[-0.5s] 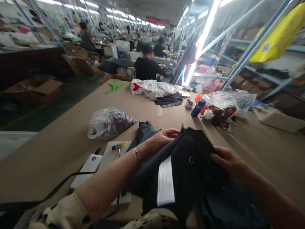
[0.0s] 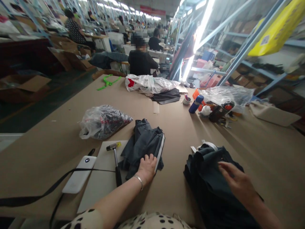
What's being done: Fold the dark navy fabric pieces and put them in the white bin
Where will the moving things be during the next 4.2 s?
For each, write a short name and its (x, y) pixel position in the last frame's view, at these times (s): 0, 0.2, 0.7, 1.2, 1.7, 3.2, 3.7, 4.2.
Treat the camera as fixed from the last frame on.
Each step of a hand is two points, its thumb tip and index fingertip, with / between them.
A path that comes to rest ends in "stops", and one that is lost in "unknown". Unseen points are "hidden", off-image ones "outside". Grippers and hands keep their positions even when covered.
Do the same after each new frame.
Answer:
dark navy fabric piece: (145, 146) (147, 147) (148, 149) (147, 166) (158, 169) (178, 171) (212, 181) (237, 188)
dark navy fabric piece: hidden hidden hidden (144, 137) (144, 137) (144, 137) (144, 137) (146, 148)
left hand: (155, 170)/(155, 160) (147, 162)/(151, 161) (160, 177)/(159, 181) (157, 159)/(158, 163) (160, 159)/(160, 158) (165, 152)/(168, 155) (145, 147)/(143, 146) unknown
right hand: (218, 171)/(216, 165) (165, 155)/(165, 154) (162, 147)/(164, 150) (166, 178)/(165, 175) (160, 172)/(160, 168) (186, 159)/(182, 163) unknown

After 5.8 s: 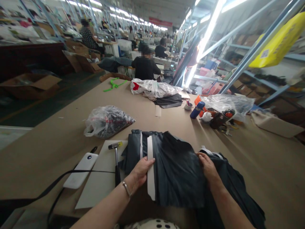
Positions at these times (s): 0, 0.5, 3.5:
dark navy fabric piece: (174, 170) (173, 170) (223, 177)
dark navy fabric piece: (136, 148) (136, 148) (144, 153)
left hand: (157, 160)/(158, 158) (167, 162)/(170, 165) (142, 158)/(139, 154)
right hand: (201, 156)/(200, 151) (177, 162)/(174, 163) (239, 177)/(237, 170)

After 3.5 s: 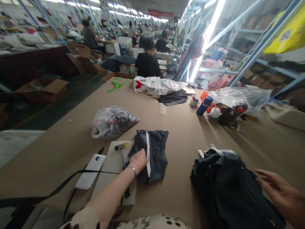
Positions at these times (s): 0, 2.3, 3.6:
dark navy fabric piece: (150, 154) (178, 177) (224, 188)
dark navy fabric piece: hidden (160, 141) (150, 153)
left hand: (148, 159)/(145, 155) (152, 157)/(154, 160) (146, 157)/(145, 156)
right hand: (257, 181)/(254, 173) (188, 189)/(196, 197) (228, 178)/(224, 170)

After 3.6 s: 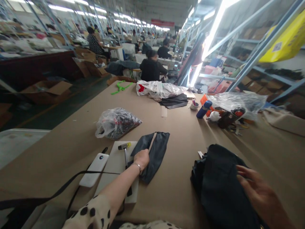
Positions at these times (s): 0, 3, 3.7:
dark navy fabric piece: (152, 153) (214, 167) (235, 185)
dark navy fabric piece: hidden (150, 142) (150, 148)
right hand: (227, 175)/(223, 168) (233, 163)/(225, 156) (170, 173)/(168, 172)

